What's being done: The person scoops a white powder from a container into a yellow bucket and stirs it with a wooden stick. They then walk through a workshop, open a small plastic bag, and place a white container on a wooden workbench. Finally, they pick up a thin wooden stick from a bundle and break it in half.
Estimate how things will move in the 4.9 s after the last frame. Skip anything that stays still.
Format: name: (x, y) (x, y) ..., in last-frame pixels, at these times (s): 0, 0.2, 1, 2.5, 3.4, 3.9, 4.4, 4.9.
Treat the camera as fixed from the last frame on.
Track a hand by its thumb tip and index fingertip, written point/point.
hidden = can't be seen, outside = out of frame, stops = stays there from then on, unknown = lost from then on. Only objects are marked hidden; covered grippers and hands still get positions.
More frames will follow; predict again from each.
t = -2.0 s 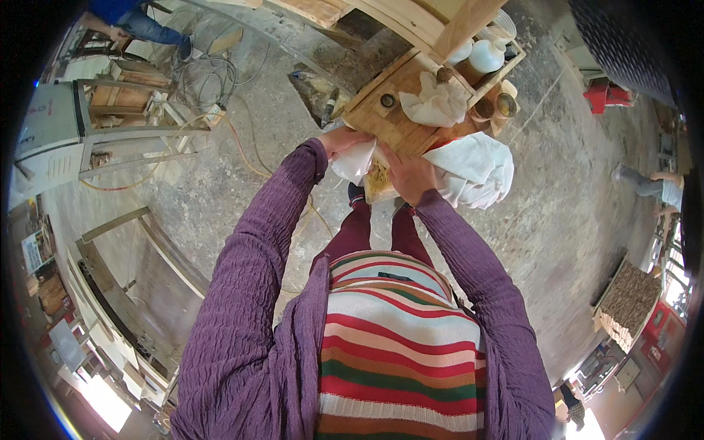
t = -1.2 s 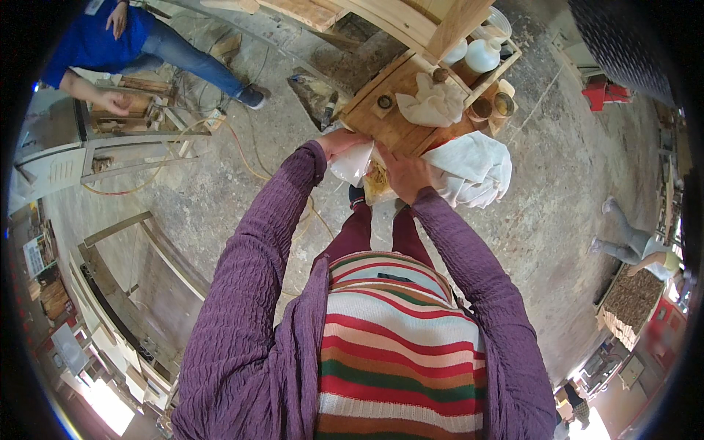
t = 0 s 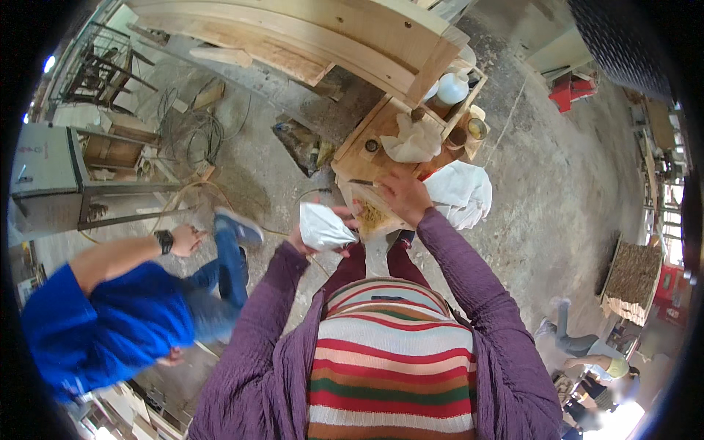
small cup with white paper filter: (324, 227) (325, 241) (348, 283) (406, 314) (450, 409) (470, 425) (484, 428) outside
short stirring stick: (363, 183) (393, 139) hidden hidden hidden hidden hidden hidden
left hand: (314, 195)/(349, 208) (310, 215)/(340, 221) (323, 276)/(345, 261) (377, 323)/(393, 300) (444, 416)/(440, 415) (472, 428)/(464, 432) (490, 426)/(483, 432) outside
right hand: (386, 187)/(383, 176) (422, 147)/(420, 141) (426, 82)/(420, 79) (388, 58)/(379, 47) (405, 359)/(399, 358) (351, 384)/(348, 383) outside outside

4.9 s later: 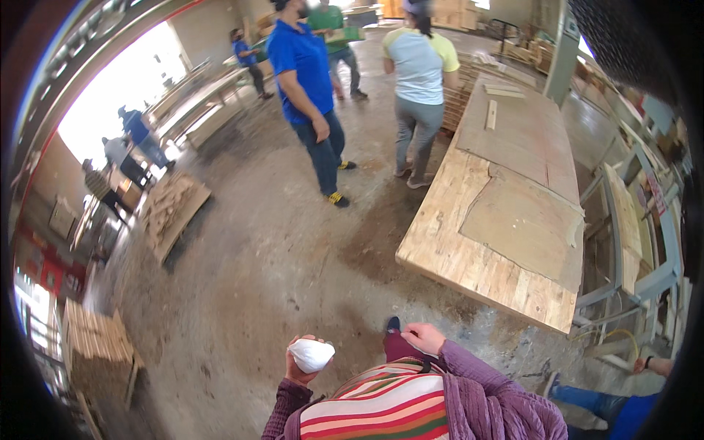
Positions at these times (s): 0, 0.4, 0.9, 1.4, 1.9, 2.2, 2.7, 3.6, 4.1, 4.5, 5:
small cup with white paper filter: (311, 354) (281, 267) (281, 186) (396, 151) (478, 168) (479, 177) (476, 178) (474, 173) (471, 169) (471, 169) hidden
left hand: (295, 339)/(311, 338) (267, 261)/(281, 257) (281, 183)/(288, 186) (401, 154)/(406, 158) (469, 176)/(484, 169) (467, 188)/(483, 177) (465, 186)/(482, 177) (462, 185)/(477, 173) (411, 163)/(407, 163) (323, 177)/(322, 178) (260, 177)/(260, 181)
right hand: (404, 335)/(406, 334) (340, 232)/(347, 235) (322, 193)/(326, 190) (387, 157)/(409, 144) (470, 176)/(490, 172) (474, 185)/(490, 184) (468, 188)/(487, 187) (471, 184)/(488, 182) (458, 175)/(463, 176) (382, 156)/(385, 159) (349, 188)/(356, 190)

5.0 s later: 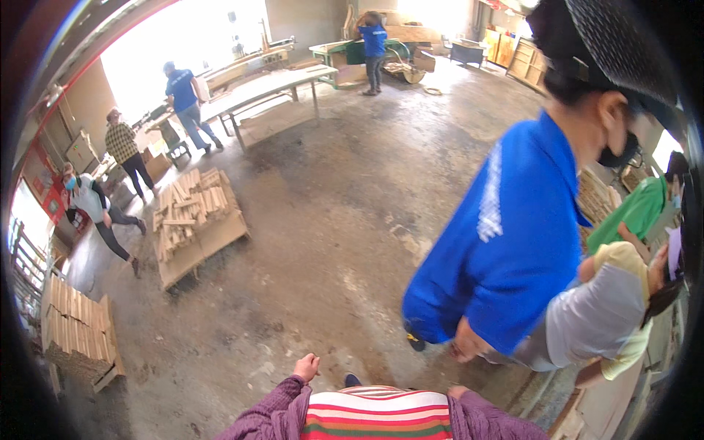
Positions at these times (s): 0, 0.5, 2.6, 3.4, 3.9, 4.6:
left hand: (318, 361)/(316, 362) (292, 251)/(289, 256) (390, 85)/(388, 87) (411, 77)/(410, 78) (431, 72)/(429, 74) (431, 64)/(431, 65)
right hand: (435, 398)/(440, 395) (388, 323)/(393, 327) (418, 126)/(419, 130) (449, 102)/(449, 104) (459, 94)/(459, 95) (457, 80)/(457, 80)

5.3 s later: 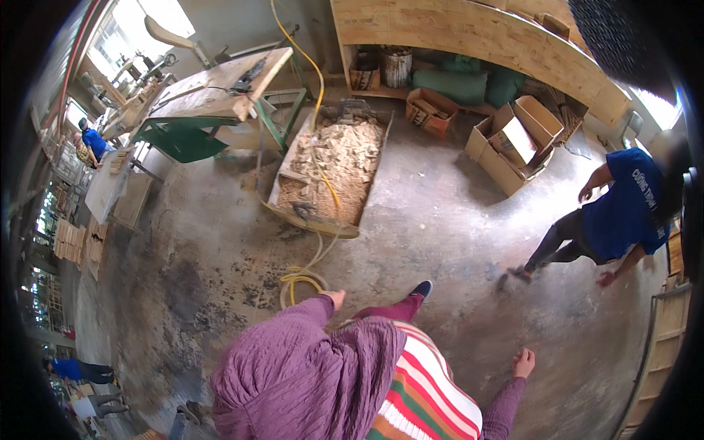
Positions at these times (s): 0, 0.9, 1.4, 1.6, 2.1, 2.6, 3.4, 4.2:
open cardboard box with dark logo: (538, 119) (538, 119) (538, 119) (538, 119) (538, 119) (538, 119) (538, 119) (499, 97)
left hand: (347, 297)/(345, 292) (547, 205)/(539, 207) (563, 153)/(559, 150) (578, 141)/(575, 139) (580, 164)/(578, 166) (569, 149)/(569, 151) (565, 141)/(565, 144) (520, 103)/(518, 101)
right hand: (524, 352)/(523, 354) (602, 276)/(600, 283) (606, 232)/(604, 234) (613, 225)/(612, 227) (614, 176)/(613, 179) (590, 140)/(590, 142) (571, 129)/(571, 131) (547, 119)/(547, 120)

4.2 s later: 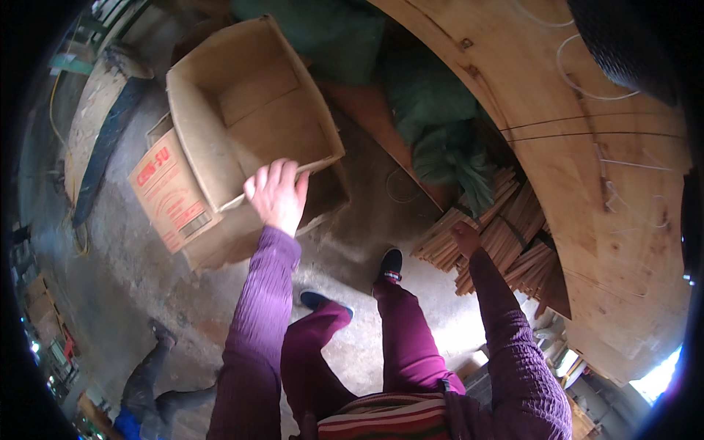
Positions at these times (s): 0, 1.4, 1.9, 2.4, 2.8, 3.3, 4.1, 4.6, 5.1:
open cardboard box with dark logo: (253, 115) (276, 122) (290, 114) (280, 122) (282, 117) (263, 122) stops
large green woven sack: (429, 93) (429, 93) (448, 102) (450, 85) (448, 85) (440, 100) (452, 94) stops
left hand: (304, 173)/(294, 164) (298, 162)/(277, 150) (288, 164)/(267, 151) (286, 160)/(265, 147) (282, 160)/(266, 149) (435, 102)/(449, 78) (439, 97)/(437, 70) (443, 97)/(440, 69) (446, 97)/(443, 70)
right hand: (451, 227)/(453, 225) (502, 97)/(510, 104) (427, 36)/(436, 23) (410, 34)/(420, 19) (394, 65)/(407, 45) (371, 99)/(379, 74) (517, 108)/(523, 100) (529, 123)/(533, 120) (512, 110)/(518, 107)

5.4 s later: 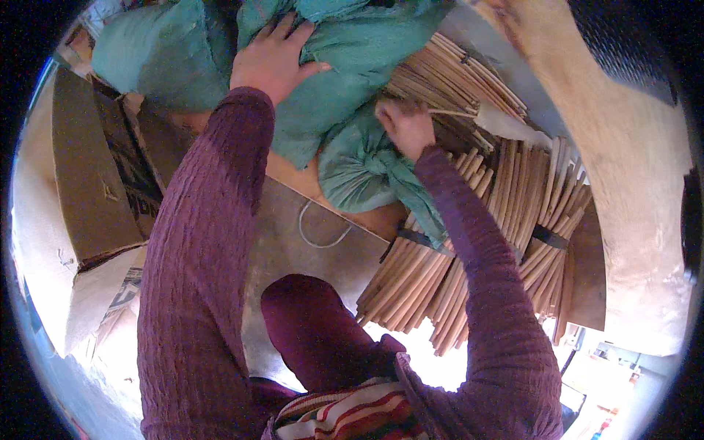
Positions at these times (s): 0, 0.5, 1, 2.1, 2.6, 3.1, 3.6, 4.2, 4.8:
large green woven sack: (336, 66) (327, 79) (315, 91) (369, 86) (328, 78) stops
long thin wooden stick: (445, 112) (435, 144) (418, 143) (387, 150) (366, 153) (272, 265) (138, 349) (141, 358) (167, 351)
left hand: (324, 62)/(305, 20) (325, 67)/(314, 24) (313, 69)/(305, 21) (397, 115)/(397, 92) (351, 161)/(339, 158) (204, 319)/(203, 311) (128, 373)/(128, 366) (141, 373)/(142, 376) (158, 363)/(157, 363)
right hand: (377, 115)/(381, 108) (357, 168)/(352, 160) (347, 166)/(346, 161) (239, 207)/(234, 195) (239, 246)/(225, 229) (366, 212)/(350, 209) (150, 277)/(162, 285) (142, 308)/(158, 320) (169, 347)/(175, 335)

